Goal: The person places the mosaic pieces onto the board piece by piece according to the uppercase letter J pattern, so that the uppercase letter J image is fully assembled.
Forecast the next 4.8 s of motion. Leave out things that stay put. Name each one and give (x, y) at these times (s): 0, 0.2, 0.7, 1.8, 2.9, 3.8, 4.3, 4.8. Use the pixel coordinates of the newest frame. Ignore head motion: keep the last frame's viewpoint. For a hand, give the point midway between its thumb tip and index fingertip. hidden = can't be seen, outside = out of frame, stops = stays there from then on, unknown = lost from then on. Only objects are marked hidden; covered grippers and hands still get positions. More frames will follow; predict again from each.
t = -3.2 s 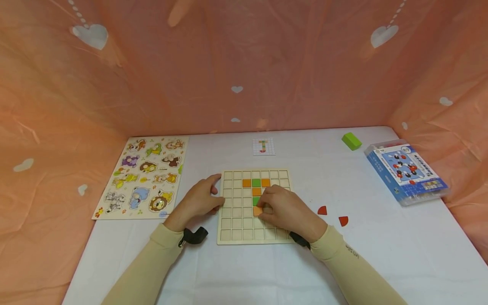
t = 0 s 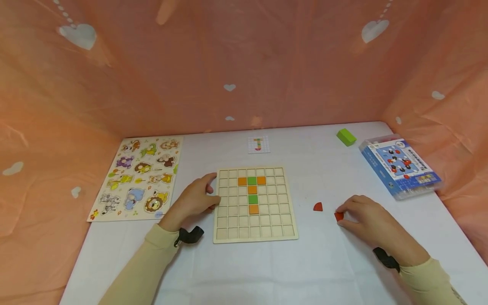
red quarter-circle mosaic tile: (339, 216) (339, 216) (321, 212) (256, 217) stops
right hand: (336, 219) (336, 219) (317, 217) (252, 221) (251, 221) (251, 219) (259, 214) (303, 211)

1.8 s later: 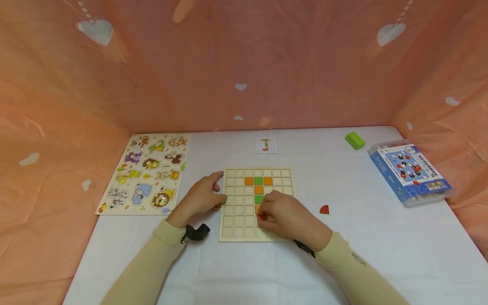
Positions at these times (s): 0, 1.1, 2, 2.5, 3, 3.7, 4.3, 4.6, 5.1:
red quarter-circle mosaic tile: (325, 209) (325, 209) (325, 209) (325, 209) (325, 209) (323, 210) (319, 210) (306, 207) (260, 212)
right hand: (259, 221) (257, 221) (258, 219) (265, 214) (310, 213) (322, 215) (316, 214) (304, 211) (258, 215)

